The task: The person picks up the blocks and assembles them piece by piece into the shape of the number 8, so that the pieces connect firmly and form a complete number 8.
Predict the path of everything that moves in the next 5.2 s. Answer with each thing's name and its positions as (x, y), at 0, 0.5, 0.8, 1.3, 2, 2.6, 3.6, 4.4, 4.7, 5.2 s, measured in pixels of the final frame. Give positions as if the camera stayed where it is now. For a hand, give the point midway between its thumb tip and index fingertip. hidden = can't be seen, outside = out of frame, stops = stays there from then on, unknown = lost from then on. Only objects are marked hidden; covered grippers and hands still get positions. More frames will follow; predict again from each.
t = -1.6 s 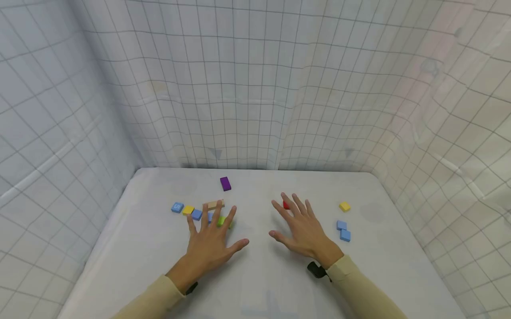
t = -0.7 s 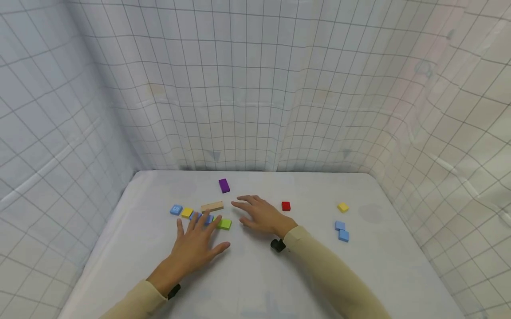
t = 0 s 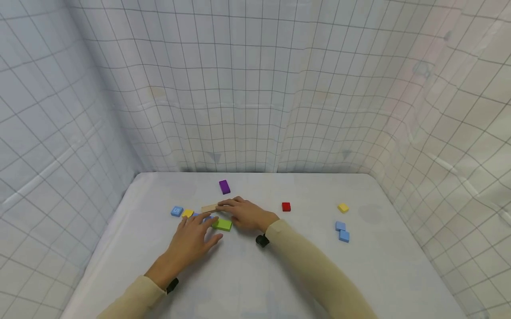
long wooden block: (212, 208) (214, 208) (223, 209) (238, 213) (255, 222) (267, 228) stops
blue square block: (208, 222) (208, 222) (208, 222) (208, 222) (208, 221) (208, 221) (208, 221) (207, 228) (208, 233) (215, 237)
left hand: (211, 228) (206, 223) (206, 223) (203, 222) (203, 221) (203, 222) (203, 222) (200, 231) (202, 235) (210, 238)
right hand: (217, 212) (217, 213) (223, 213) (234, 217) (252, 224) (262, 230) stops

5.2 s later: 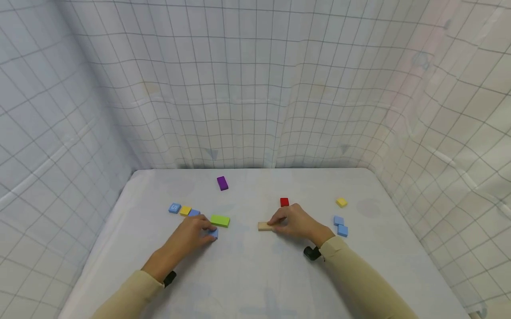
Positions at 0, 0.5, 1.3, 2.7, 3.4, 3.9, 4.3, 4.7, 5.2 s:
blue square block: (213, 234) (222, 235) (236, 234) (252, 222) stops
left hand: (208, 236) (217, 236) (231, 234) (246, 222) (249, 220) (248, 220) (248, 218) (247, 218) (226, 210)

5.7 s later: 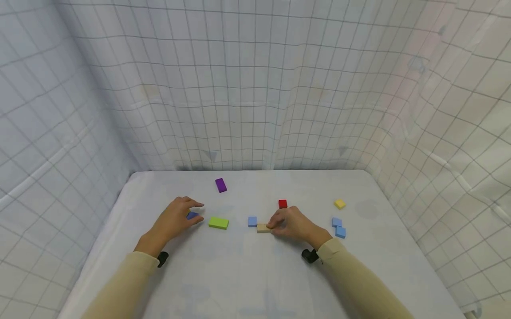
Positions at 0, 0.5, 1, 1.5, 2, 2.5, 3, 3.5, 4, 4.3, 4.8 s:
blue square block: (192, 215) (193, 215) (193, 217) (193, 218) (194, 223) (200, 229) (207, 234) (213, 237) (220, 239) (224, 240) (231, 241)
left hand: (195, 213) (189, 217) (186, 218) (186, 219) (188, 225) (193, 232) (201, 236) (207, 238) (213, 240) (217, 242) (224, 243)

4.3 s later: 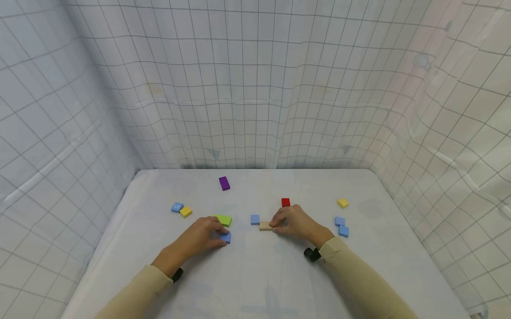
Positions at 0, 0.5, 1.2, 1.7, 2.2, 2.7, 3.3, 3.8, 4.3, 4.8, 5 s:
blue square block: (226, 237) (233, 238) (240, 238) (245, 237) (249, 234) (253, 234) stops
left hand: (220, 239) (226, 240) (234, 239) (238, 238) (242, 235) (247, 234) stops

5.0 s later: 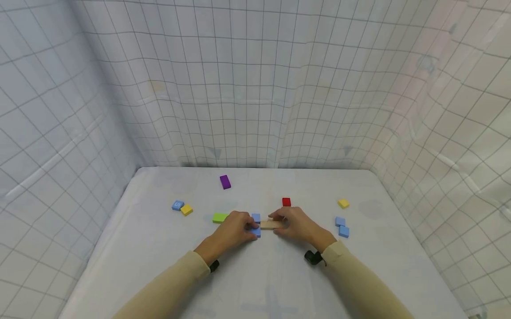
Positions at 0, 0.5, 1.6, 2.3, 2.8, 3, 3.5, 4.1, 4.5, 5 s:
red square block: (287, 202) (287, 202) (286, 203) (289, 214) (288, 217) stops
right hand: (264, 225) (279, 217) (280, 205) (284, 217) (282, 219) (281, 219) (279, 219) (279, 219) (280, 219) (285, 217)

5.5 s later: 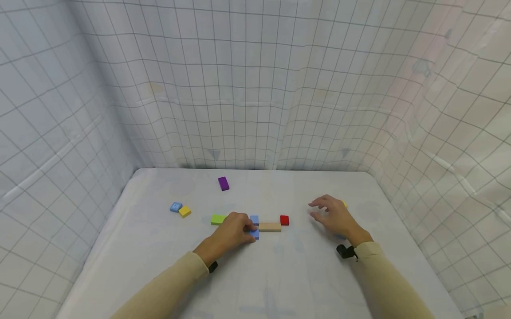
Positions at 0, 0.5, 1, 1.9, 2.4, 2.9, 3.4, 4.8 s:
yellow square block: (345, 205) (345, 205) (342, 205) (337, 206) (330, 208) (322, 210) (313, 215) (297, 230)
right hand: (303, 210) (322, 206) (330, 206) (328, 207) (322, 209) (312, 211) (304, 216) (291, 231)

